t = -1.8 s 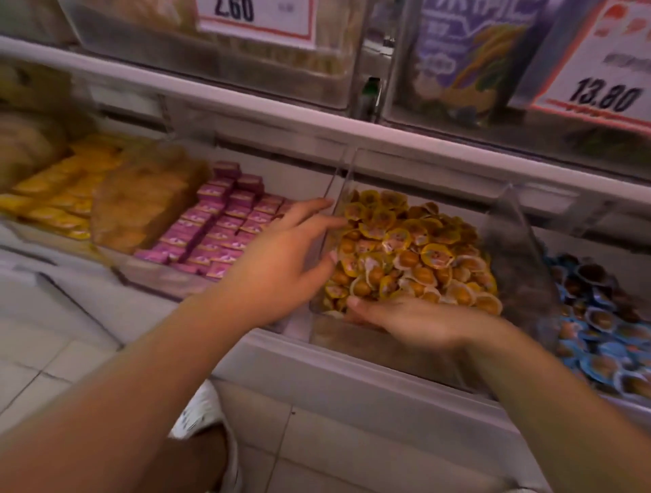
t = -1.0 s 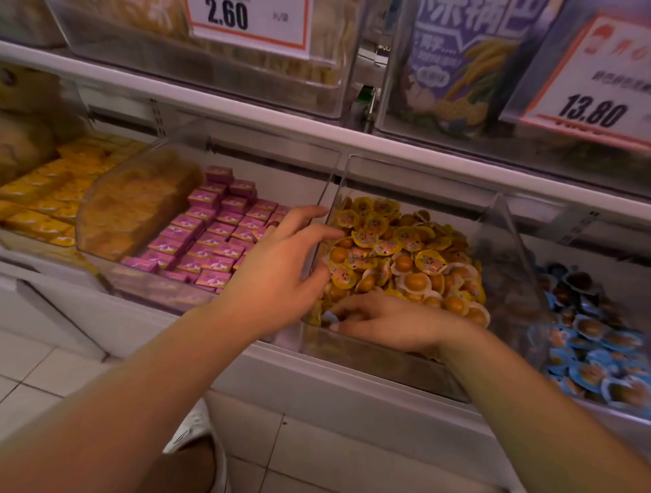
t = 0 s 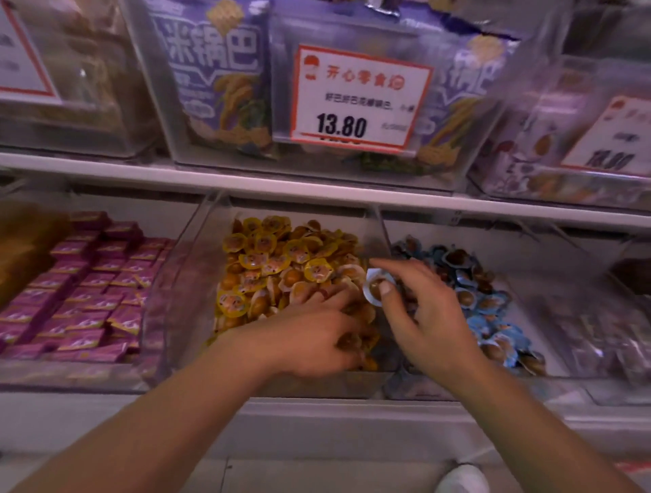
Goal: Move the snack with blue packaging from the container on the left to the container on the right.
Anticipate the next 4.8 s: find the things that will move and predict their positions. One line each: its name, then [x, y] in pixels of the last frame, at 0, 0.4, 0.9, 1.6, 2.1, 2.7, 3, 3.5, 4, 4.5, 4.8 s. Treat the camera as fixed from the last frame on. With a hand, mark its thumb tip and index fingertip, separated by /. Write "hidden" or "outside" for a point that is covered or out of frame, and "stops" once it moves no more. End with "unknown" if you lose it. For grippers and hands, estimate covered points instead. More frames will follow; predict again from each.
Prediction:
blue-wrapped egg snack: [378, 287] [389, 270] [387, 269] [388, 271] [387, 271] [375, 246] hidden hidden hidden hidden hidden
blue-wrapped egg snack: hidden [362, 357] [362, 357] [361, 359] [358, 363] [306, 260] [300, 289] hidden hidden hidden hidden
left hand: [370, 354]/[378, 330] [316, 347]/[307, 321] [373, 337]/[366, 321] [368, 367]/[366, 363] [359, 371]/[364, 368] [304, 268]/[311, 259] [300, 302]/[313, 282] [348, 318]/[364, 291] [320, 342]/[328, 307] [350, 327]/[362, 315] [337, 325]/[332, 308]
right hand: [383, 284]/[371, 262] [395, 265]/[386, 246] [393, 266]/[386, 246] [397, 268]/[388, 247] [395, 267]/[386, 247] [387, 238]/[378, 226] [295, 256]/[283, 262] [443, 234]/[438, 231] [370, 280]/[365, 253] [384, 266]/[363, 257] [386, 268]/[361, 257]

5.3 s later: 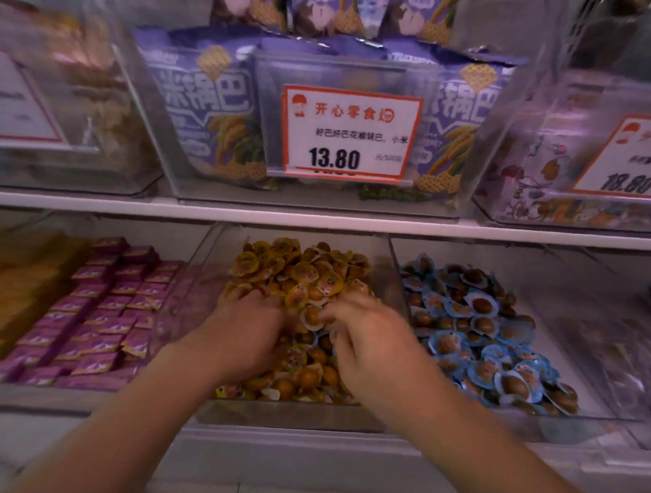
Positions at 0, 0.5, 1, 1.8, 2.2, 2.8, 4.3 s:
blue-wrapped egg snack: hidden hidden [311, 353] [409, 295] [401, 305] [398, 304] hidden
left hand: [288, 338]/[296, 325] [311, 339]/[311, 321] [299, 338]/[304, 320] [332, 356]/[323, 336] [285, 341]/[290, 335] [328, 346]/[314, 340] [349, 360]/[347, 345]
right hand: [337, 329]/[314, 314] [313, 361]/[308, 323] [299, 358]/[287, 334] [387, 297]/[385, 273] [383, 311]/[378, 282] [378, 309]/[375, 283] [391, 310]/[383, 276]

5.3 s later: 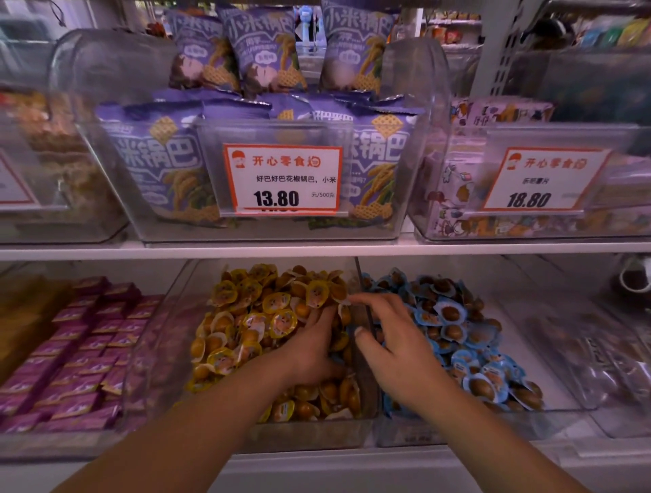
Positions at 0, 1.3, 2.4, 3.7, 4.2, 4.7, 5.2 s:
blue-wrapped egg snack: hidden [261, 333] [405, 297] hidden hidden hidden hidden
blue-wrapped egg snack: hidden hidden [319, 358] [402, 294] [409, 292] hidden hidden
blue-wrapped egg snack: hidden hidden hidden hidden [291, 320] [383, 309] hidden
left hand: [351, 369]/[343, 298] [246, 329]/[251, 315] [257, 304]/[259, 292] [348, 366]/[347, 344] [299, 311]/[298, 317] [370, 346]/[363, 324] [339, 368]/[343, 329]
right hand: [357, 327]/[346, 297] [230, 352]/[241, 321] [395, 258]/[392, 268] [399, 289]/[386, 292] [403, 289]/[391, 287] [360, 306]/[352, 295] [418, 286]/[407, 276]

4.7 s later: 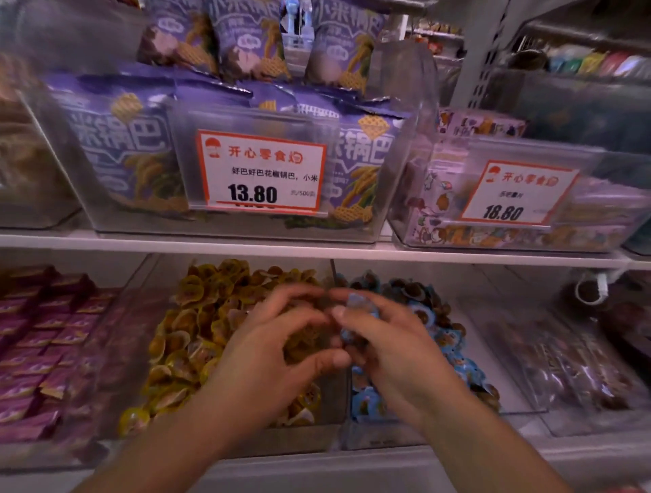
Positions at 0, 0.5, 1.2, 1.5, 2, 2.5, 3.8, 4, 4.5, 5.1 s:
blue-wrapped egg snack: hidden hidden hidden hidden hidden [273, 382] [335, 303] [341, 312] stops
left hand: [343, 351]/[336, 328] [309, 370]/[315, 330] [256, 352]/[249, 350] [298, 358]/[290, 323] [305, 359]/[318, 333] [248, 377]/[258, 321] [259, 315]/[273, 297] [320, 325]/[326, 293] [273, 327]/[257, 315] [292, 332]/[288, 314]
right hand: [334, 309]/[326, 297] [392, 290]/[382, 279] [326, 309]/[335, 277] [328, 313]/[336, 278] [328, 312]/[329, 282] [332, 302]/[332, 270] [317, 308]/[310, 288] [324, 315]/[317, 294] [331, 314]/[323, 293] [328, 313]/[322, 293]

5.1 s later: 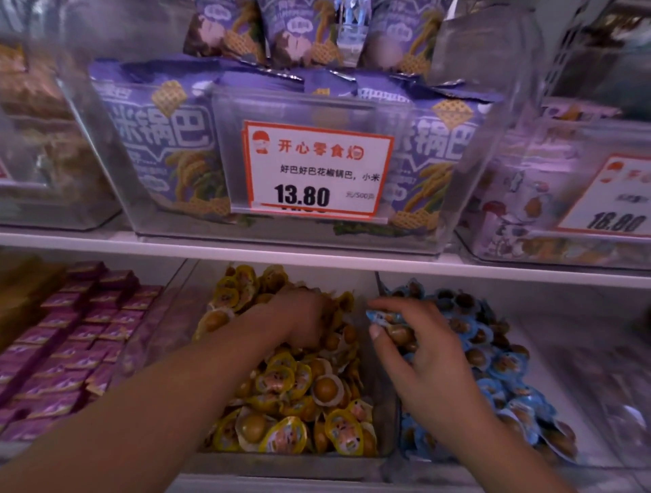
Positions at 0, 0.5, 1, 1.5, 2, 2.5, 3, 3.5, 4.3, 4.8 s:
blue-wrapped egg snack: [393, 327] [379, 327] [277, 384] hidden hidden hidden hidden hidden hidden hidden
blue-wrapped egg snack: hidden [283, 321] [267, 344] [399, 285] hidden hidden hidden hidden hidden hidden
blue-wrapped egg snack: hidden hidden hidden hidden hidden hidden hidden hidden [262, 379] [275, 374]
left hand: [329, 341]/[325, 321] [283, 320]/[281, 297] [270, 338]/[267, 327] [313, 373]/[318, 333] [328, 372]/[333, 359] [339, 322]/[330, 302] [359, 324]/[366, 296] [355, 321]/[355, 310] [270, 345]/[285, 340] [262, 385]/[283, 326]
right hand: [373, 327]/[368, 306] [357, 324]/[350, 298] [261, 337]/[248, 339] [383, 287]/[380, 311] [349, 336]/[348, 299] [361, 334]/[348, 313] [361, 336]/[348, 317] [359, 340]/[343, 319] [226, 410]/[241, 329] [266, 388]/[250, 355]

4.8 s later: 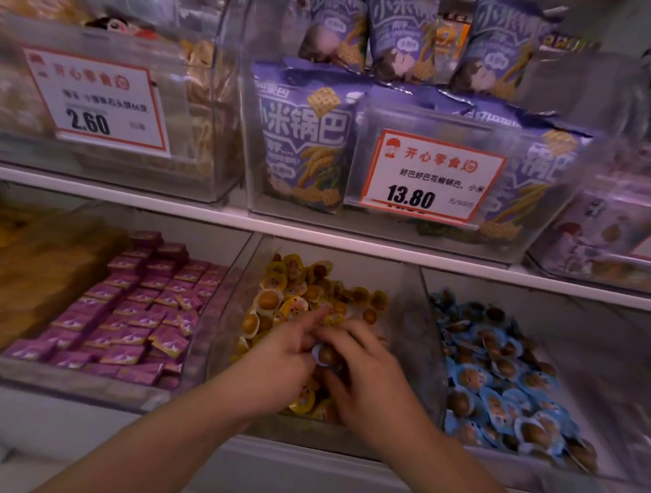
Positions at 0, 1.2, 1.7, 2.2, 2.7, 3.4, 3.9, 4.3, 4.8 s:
blue-wrapped egg snack: [327, 355] [497, 307] [445, 322] [445, 322] [476, 314] hidden hidden hidden hidden
blue-wrapped egg snack: hidden hidden hidden hidden [350, 310] [490, 319] hidden hidden hidden
blue-wrapped egg snack: hidden hidden [376, 396] [376, 396] [376, 396] [376, 396] [370, 331] [412, 347] hidden
left hand: [312, 363]/[334, 312] [394, 391]/[400, 349] [351, 333]/[356, 322] [385, 342]/[361, 346] [351, 303]/[333, 323] [402, 379]/[403, 341] [379, 336]/[385, 310] [407, 377]/[418, 294] [237, 337]/[247, 290]
right hand: [318, 365]/[308, 333] [492, 302]/[486, 299] [439, 317]/[433, 302] [438, 316]/[433, 306] [476, 301]/[463, 308] [486, 304]/[479, 304] [472, 327]/[476, 284] [398, 335]/[391, 309] [342, 339]/[326, 342]

